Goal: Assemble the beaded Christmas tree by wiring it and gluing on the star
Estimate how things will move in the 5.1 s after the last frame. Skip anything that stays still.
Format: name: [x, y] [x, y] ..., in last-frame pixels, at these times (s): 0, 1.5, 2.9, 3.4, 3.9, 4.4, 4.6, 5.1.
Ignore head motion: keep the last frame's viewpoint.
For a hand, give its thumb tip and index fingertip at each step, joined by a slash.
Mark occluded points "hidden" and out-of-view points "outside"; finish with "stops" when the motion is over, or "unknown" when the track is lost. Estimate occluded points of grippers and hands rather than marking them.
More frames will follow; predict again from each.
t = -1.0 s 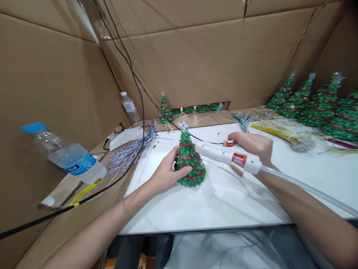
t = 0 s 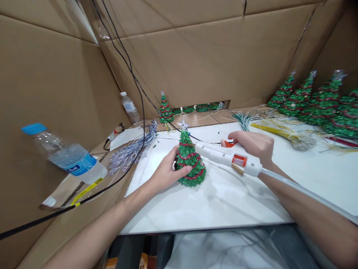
right hand: [227, 141]/[230, 144] [231, 147]/[227, 148] [231, 145]/[229, 148] [228, 143]/[231, 145] [224, 142]/[231, 144] stops

